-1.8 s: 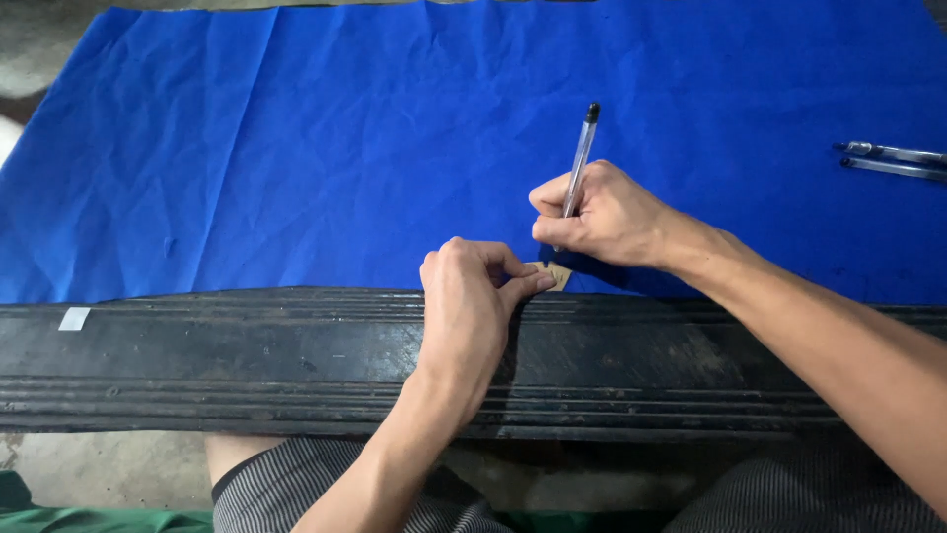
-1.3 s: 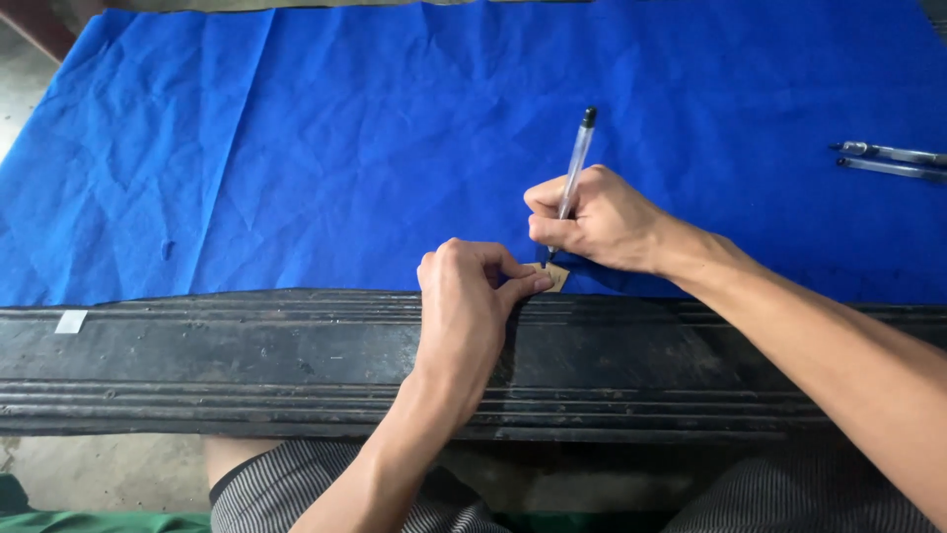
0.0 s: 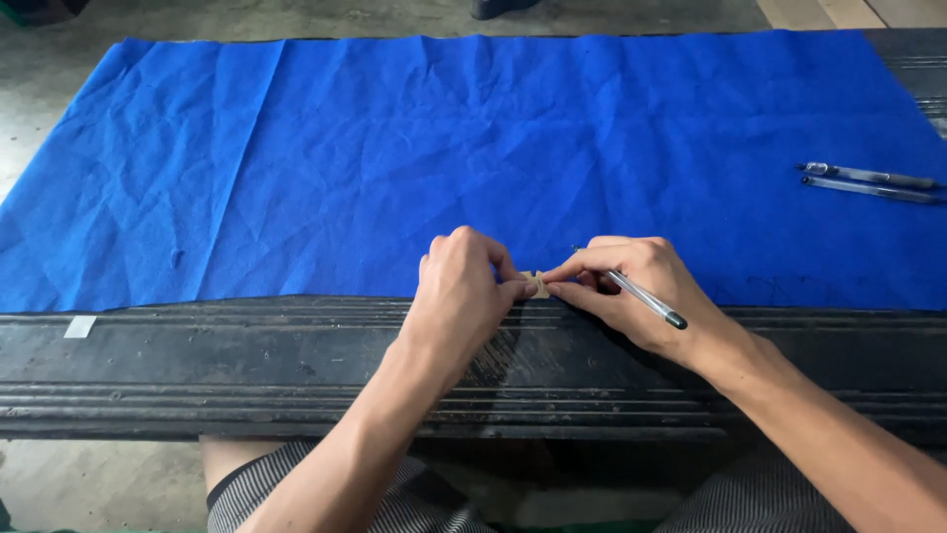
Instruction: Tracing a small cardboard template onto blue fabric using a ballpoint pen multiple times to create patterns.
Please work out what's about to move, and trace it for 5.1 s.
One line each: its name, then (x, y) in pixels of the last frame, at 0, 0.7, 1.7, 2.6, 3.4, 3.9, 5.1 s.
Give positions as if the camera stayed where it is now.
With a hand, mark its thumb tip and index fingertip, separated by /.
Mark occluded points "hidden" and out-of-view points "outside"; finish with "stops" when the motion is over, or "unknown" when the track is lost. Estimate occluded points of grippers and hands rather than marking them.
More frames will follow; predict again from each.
clear ballpoint pen with black end: (633, 292) (649, 294) (544, 327) (527, 323) (527, 336) (528, 329) (548, 352)
small cardboard template: (534, 286) (532, 288) (520, 278) hidden (517, 274) hidden (525, 286)
left hand: (527, 294)/(519, 289) (542, 288)/(537, 252) (518, 271)/(524, 258) (503, 259)/(509, 247) (506, 255)/(516, 245) (510, 266)/(525, 257) (524, 286)/(531, 262)
right hand: (550, 290)/(547, 286) (567, 274)/(559, 262) (508, 288)/(525, 304) (499, 284)/(522, 308) (507, 290)/(529, 314) (504, 283)/(525, 309) (515, 305)/(545, 336)

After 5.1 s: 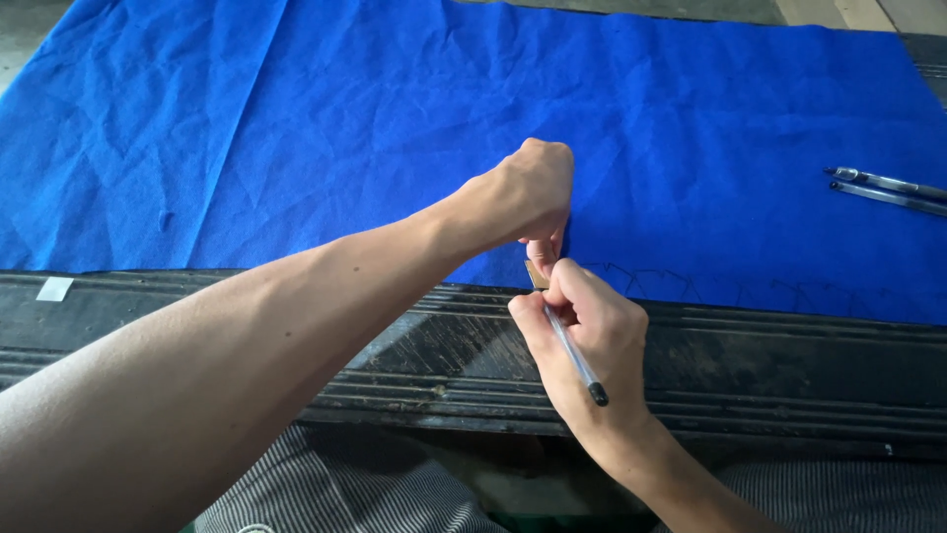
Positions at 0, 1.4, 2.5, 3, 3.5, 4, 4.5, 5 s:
clear ballpoint pen with black end: (571, 346) (706, 286) (619, 249) (618, 245) (622, 245) stops
small cardboard template: (540, 275) (519, 240) stops
left hand: (539, 275)/(548, 250) (520, 229)/(522, 217) (521, 254)/(518, 234) stops
right hand: (537, 295)/(570, 330) (630, 252)/(628, 237) (534, 265)/(546, 250) (532, 266)/(546, 254) (535, 276)/(550, 266) (538, 271)/(549, 258) (537, 283)/(554, 267) (538, 285)/(556, 269)

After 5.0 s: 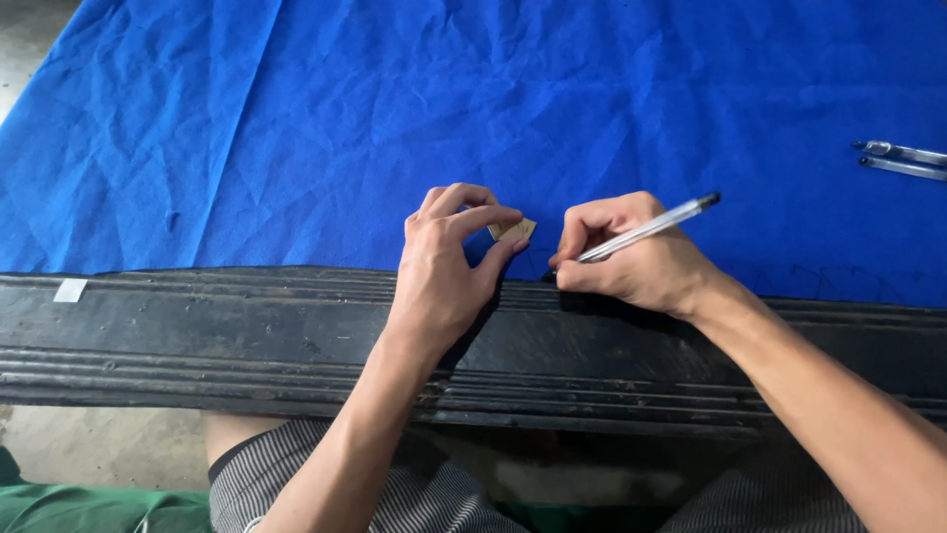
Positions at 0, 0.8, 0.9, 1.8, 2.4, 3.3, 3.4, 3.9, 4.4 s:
clear ballpoint pen with black end: (632, 235) (597, 237) (596, 236) (595, 235) (666, 192) (685, 170) (660, 187) (622, 208) (616, 211)
left hand: (524, 242)/(521, 222) (501, 231)/(454, 148) (500, 230)/(455, 150) (390, 159)/(298, 115) (447, 186)/(404, 112) (523, 229)/(527, 204) (524, 228)/(526, 208) stops
right hand: (541, 276)/(559, 259) (546, 233)/(545, 167) (546, 233)/(546, 165) (547, 234)/(541, 179) (627, 155)/(609, 126) (641, 132)/(620, 170) (603, 168)/(584, 191) (534, 204)/(580, 235) (526, 206)/(568, 233)

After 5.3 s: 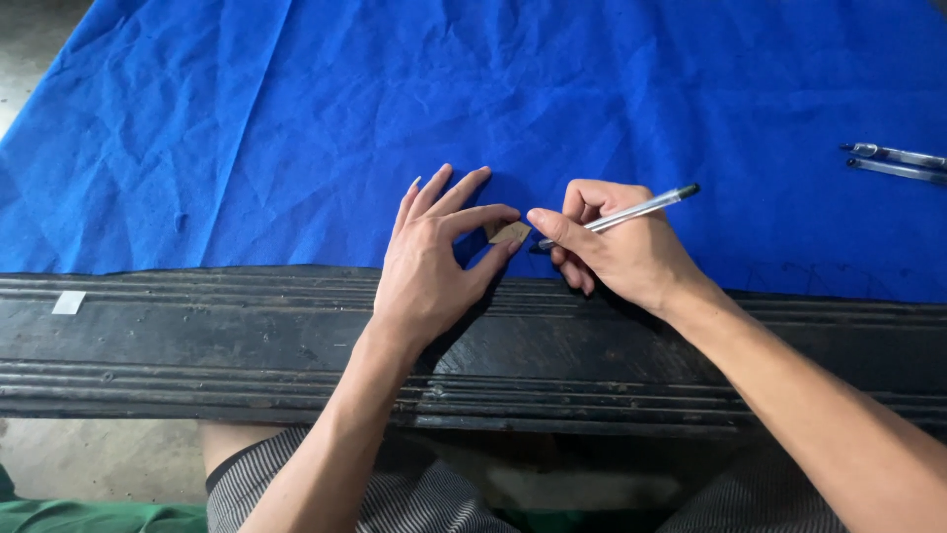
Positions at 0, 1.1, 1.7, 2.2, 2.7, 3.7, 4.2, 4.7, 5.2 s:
clear ballpoint pen with black end: (616, 219) (616, 221) (617, 217) (614, 219) (614, 219) (648, 194) (665, 201) stops
right hand: (530, 216)/(566, 242) (532, 218)/(568, 245) (536, 221)/(573, 246) (537, 224)/(578, 248) (537, 229)/(583, 252) (581, 205)/(612, 230) (599, 217)/(636, 238) (595, 212)/(637, 239) (600, 216)/(642, 242)

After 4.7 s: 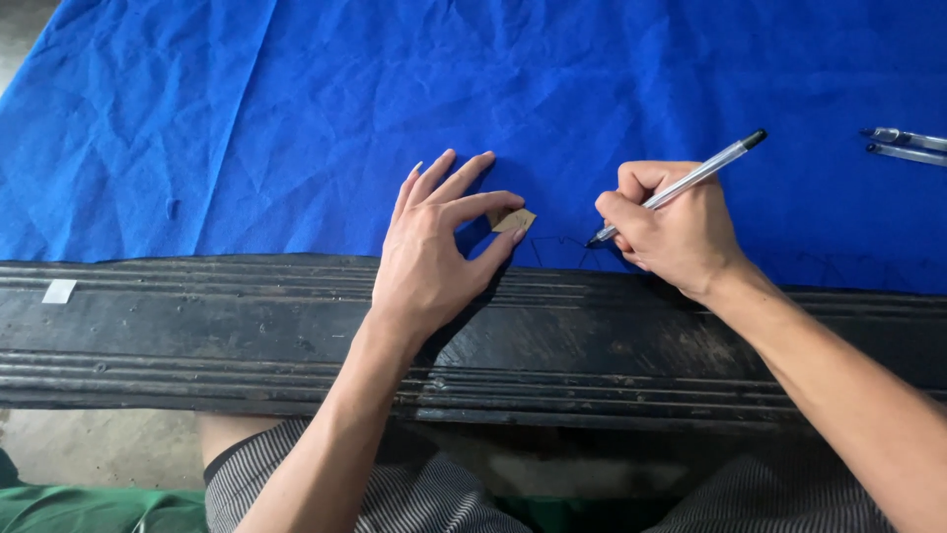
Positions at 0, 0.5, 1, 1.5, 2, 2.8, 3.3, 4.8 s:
clear ballpoint pen with black end: (676, 190) (679, 191) (679, 189) (685, 192) (681, 195) (684, 205) (674, 214) (676, 215)
right hand: (605, 199)/(649, 227) (610, 202)/(655, 229) (609, 199)/(660, 225) (617, 202)/(660, 229) (613, 199)/(660, 229) (608, 212)/(642, 248) (605, 220)/(653, 247) (622, 212)/(619, 158)

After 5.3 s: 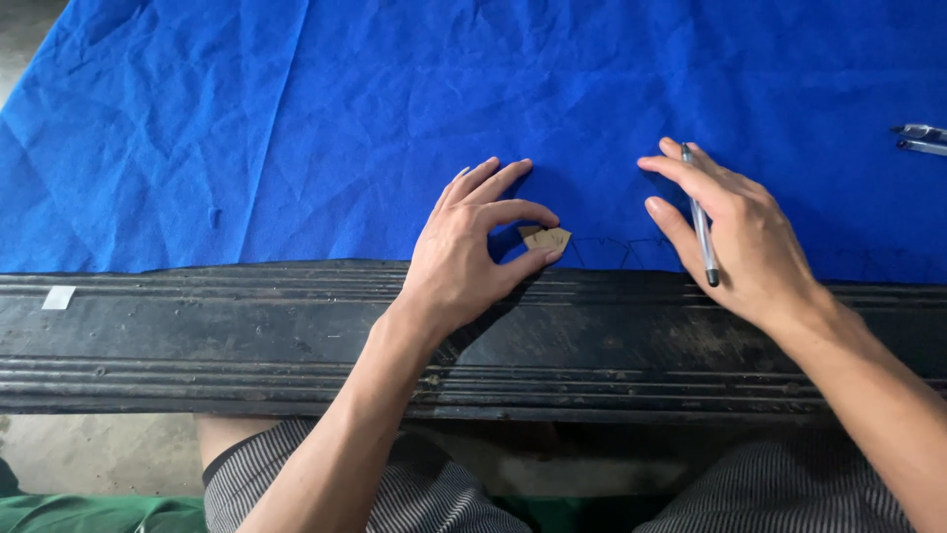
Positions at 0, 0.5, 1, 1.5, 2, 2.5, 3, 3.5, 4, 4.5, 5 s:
clear ballpoint pen with black end: (698, 216) (668, 226) (667, 215) (635, 219) (633, 219) (639, 217) (637, 219) (649, 236) (631, 245) stops
left hand: (562, 248)/(560, 226) (569, 247)/(565, 230) (557, 252)/(556, 229) (555, 265)/(548, 233) (543, 259)/(543, 235) (556, 267)/(553, 239) (546, 266)/(547, 241) (543, 269)/(549, 242) (532, 277)/(547, 227) (531, 273)/(542, 240) (531, 271)/(543, 239)
right hand: (649, 207)/(642, 162) (619, 220)/(612, 163) (611, 204)/(611, 166) (587, 211)/(578, 169) (586, 209)/(576, 169) (597, 197)/(580, 165) (595, 196)/(581, 169) (583, 246)/(570, 203) (562, 274)/(557, 218) stops

